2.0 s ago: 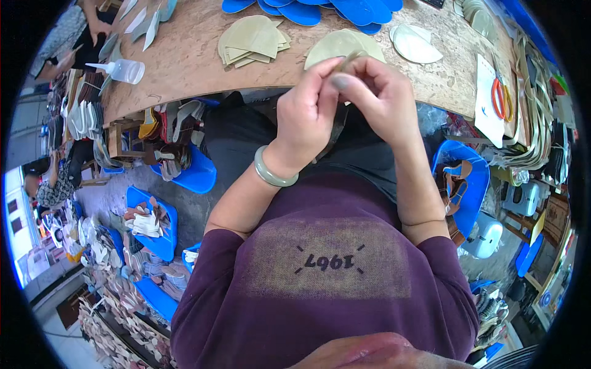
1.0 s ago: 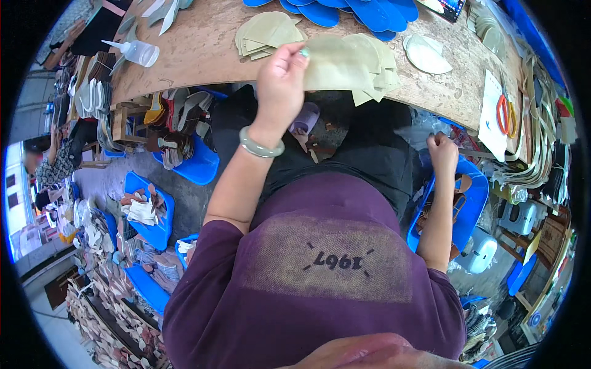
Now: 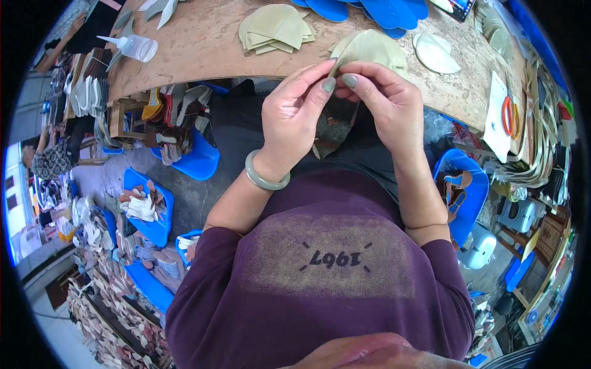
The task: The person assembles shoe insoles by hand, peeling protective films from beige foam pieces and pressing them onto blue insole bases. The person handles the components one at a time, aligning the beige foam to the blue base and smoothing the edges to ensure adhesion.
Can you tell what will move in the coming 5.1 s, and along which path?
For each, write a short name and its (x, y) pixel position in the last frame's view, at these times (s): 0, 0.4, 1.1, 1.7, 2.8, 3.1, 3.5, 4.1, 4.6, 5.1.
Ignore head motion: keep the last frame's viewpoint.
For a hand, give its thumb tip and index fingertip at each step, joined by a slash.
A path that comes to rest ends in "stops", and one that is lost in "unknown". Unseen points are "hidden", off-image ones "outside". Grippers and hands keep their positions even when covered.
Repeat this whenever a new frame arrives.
beige half-round piece with brown back: (344, 57) (359, 64) (357, 67) (351, 86) (356, 86) (334, 82) (347, 122) (388, 147) (382, 139) (343, 127)
beige half-round piece with brown back: hidden hidden hidden hidden hidden (355, 66) (376, 112) hidden hidden (344, 105)
clear plastic film: hidden hidden hidden (359, 89) (390, 120) (395, 142) (420, 113) hidden hidden hidden
left hand: (327, 84)/(332, 64) (338, 87)/(340, 62) (333, 98)/(353, 80) (339, 82)/(343, 77) (342, 55)/(349, 58) (323, 54)/(328, 53) (352, 85)/(357, 85) (400, 118)/(403, 110) (381, 123)/(385, 106) (341, 131)/(353, 107)
right hand: (352, 76)/(342, 70) (363, 81)/(353, 76) (363, 87)/(351, 83) (373, 89)/(364, 90) (404, 145)/(417, 156) (412, 173)/(422, 185) (417, 125)/(421, 127) (409, 153)/(425, 139) (402, 158)/(423, 154) (363, 123)/(373, 119)

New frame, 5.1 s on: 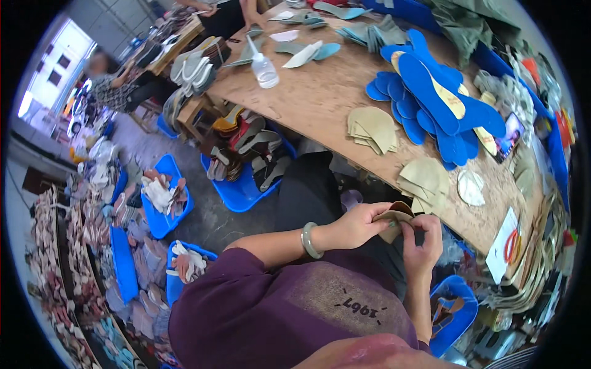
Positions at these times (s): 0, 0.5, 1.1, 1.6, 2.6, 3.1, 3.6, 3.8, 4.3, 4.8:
beige half-round piece with brown back: (393, 221) (382, 222) (395, 221) (389, 201) (394, 178) (398, 170) (428, 135) (438, 166) stops
beige half-round piece with brown back: (401, 207) (391, 207) hidden hidden (360, 218) (345, 205) (357, 204) (355, 196) (383, 159) (396, 162)
left hand: (392, 223)/(405, 210) (373, 227)/(384, 211) (374, 210)/(387, 224) (378, 209)/(380, 182) (370, 188)/(375, 193) (353, 178)/(361, 184) (340, 189)/(340, 188) (349, 178)/(353, 178) (370, 140)/(384, 120) (385, 145)/(393, 132)
right hand: (407, 223)/(416, 222) (397, 220)/(406, 214) (409, 215)/(413, 207) (394, 202)/(399, 198) (411, 194)/(413, 180) (413, 182)/(414, 170) (442, 147)/(445, 131) (446, 182)/(458, 165) (396, 152)/(393, 145) (399, 172)/(395, 157)

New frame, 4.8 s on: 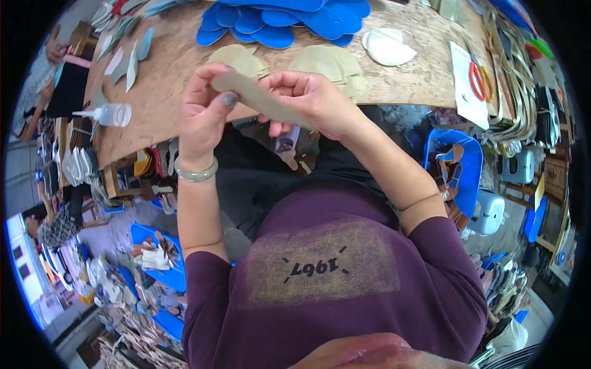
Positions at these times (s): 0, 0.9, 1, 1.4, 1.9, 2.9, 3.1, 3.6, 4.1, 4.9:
beige half-round piece with brown back: (259, 97) (226, 72) stops
beige half-round piece with brown back: (389, 48) (332, 57) (322, 61) (322, 47) (360, 68) (348, 76) (300, 29) (359, 108) (327, 108) (279, 32)
beige half-round piece with brown back: hidden hidden hidden hidden hidden (370, 42) hidden hidden hidden (395, 68)
clear plastic film: hidden hidden hidden hidden hidden (385, 109) (403, 150) hidden hidden hidden
left hand: (228, 95)/(228, 72) (332, 92)/(327, 53) (315, 92)/(316, 57) (310, 81)/(317, 47) (359, 80)/(366, 52) (333, 39)/(336, 39) (284, 12)/(291, 12) (347, 86)/(339, 72) (328, 126)/(323, 91) (303, 72)/(281, 39)
right hand: (272, 103)/(260, 88) (336, 70)/(331, 68) (324, 79)/(320, 77) (325, 78)/(320, 73) (369, 72)/(363, 70) (404, 120)/(412, 139) (419, 162)/(428, 171) (387, 100)/(386, 84) (334, 107)/(337, 104) (420, 81)/(420, 71)

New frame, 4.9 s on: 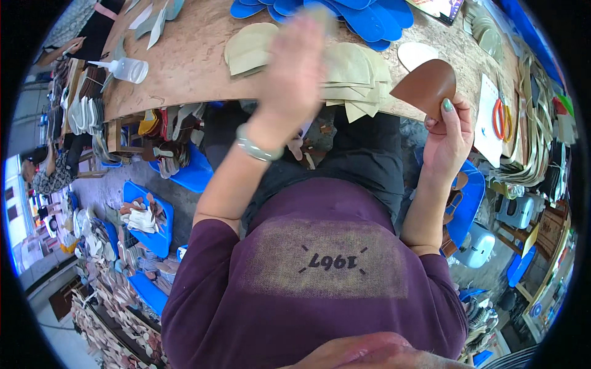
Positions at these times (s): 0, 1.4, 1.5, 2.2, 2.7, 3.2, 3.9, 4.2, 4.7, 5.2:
beige half-round piece with brown back: (319, 20) (348, 58) stops
beige half-round piece with brown back: (427, 86) (367, 64) (369, 65) (388, 76) (412, 70) (436, 106) (440, 124) (427, 132) (411, 143) (374, 107)
clear plastic film: hidden hidden hidden hidden hidden (433, 113) hidden hidden hidden (394, 118)
left hand: (335, 66)/(321, 27) (355, 104)/(351, 62) (356, 105)/(353, 63) (370, 91)/(373, 86) (389, 84)/(396, 73) (414, 100)/(423, 95) (424, 127)/(430, 114) (421, 151)/(410, 141) (404, 154)/(398, 143) (352, 78)/(377, 80)
right hand: (448, 105)/(450, 95) (377, 79)/(368, 71) (379, 80)/(370, 72) (371, 100)/(371, 97) (402, 90)/(397, 85) (443, 119)/(442, 122) (433, 128)/(432, 132) (414, 139)/(417, 131) (411, 139)/(413, 139) (417, 148)/(417, 156)

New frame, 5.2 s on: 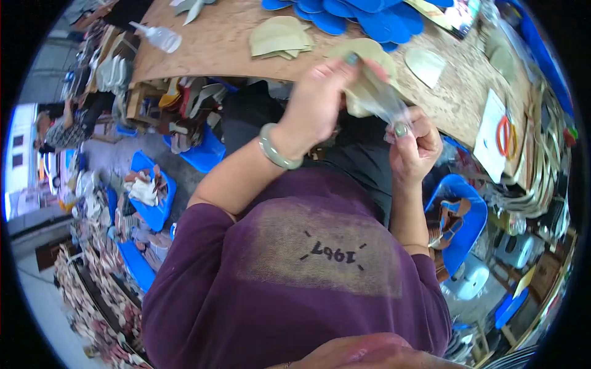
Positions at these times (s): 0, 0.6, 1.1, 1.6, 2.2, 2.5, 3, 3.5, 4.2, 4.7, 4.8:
beige half-round piece with brown back: (366, 85) (380, 88) (294, 31) (378, 95) (336, 57) (332, 72) (279, 30) (273, 32) stops
beige half-round piece with brown back: (425, 66) (425, 66) (425, 66) (425, 66) (425, 66) (425, 66) (425, 66) (431, 75) (401, 54) (365, 28) (360, 22)
clear plastic film: (388, 103) (393, 89) (309, 22) (374, 107) (394, 156) (418, 170) hidden hidden hidden hidden hidden
left hand: (351, 60)/(374, 66) (373, 76)/(380, 76) (265, 26)/(288, 22) (359, 82)/(369, 78) (315, 43)/(331, 47) (320, 58)/(328, 56) (261, 25)/(256, 11) (314, 43)/(314, 26) (384, 69)/(397, 40) (342, 65)/(355, 30) (336, 60)/(350, 27)
right hand: (407, 132)/(409, 144) (403, 142)/(400, 137) (408, 154)/(403, 171) (373, 113)/(369, 119) (391, 176)/(390, 193) (418, 154)/(420, 151) (348, 33)/(349, 21) (437, 76)/(440, 60) (410, 62)/(416, 56) (372, 52)/(367, 45) (364, 48)/(359, 42)

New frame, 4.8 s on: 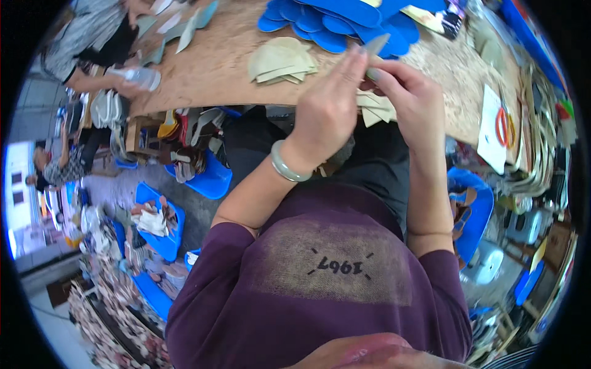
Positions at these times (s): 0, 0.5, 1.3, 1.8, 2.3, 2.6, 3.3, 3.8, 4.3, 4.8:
beige half-round piece with brown back: (374, 48) (386, 59) (347, 91) (303, 71) (289, 36) (330, 86) (299, 114) (285, 102) (265, 86) (283, 106)
beige half-round piece with brown back: hidden hidden hidden hidden hidden hidden hidden (274, 84) (275, 53) (282, 47)
clear plastic film: hidden hidden (356, 102) (327, 87) (393, 193) hidden hidden hidden hidden hidden
left hand: (350, 85)/(363, 52) (366, 71)/(372, 63) (331, 86)/(341, 80) (289, 44)/(302, 47) (269, 15)/(279, 16) (324, 52)/(330, 51) (315, 129)/(305, 126) (279, 108)/(267, 100) (252, 93)/(250, 92) (272, 96)/(277, 89)
right hand: (377, 72)/(370, 65) (376, 78)/(372, 71) (367, 85)/(370, 103) (340, 106)/(358, 116) (415, 184)/(419, 189) (411, 139)/(409, 124) (318, 144)/(308, 119) (291, 119)/(283, 100) (292, 82)/(287, 75) (292, 88)/(280, 78)

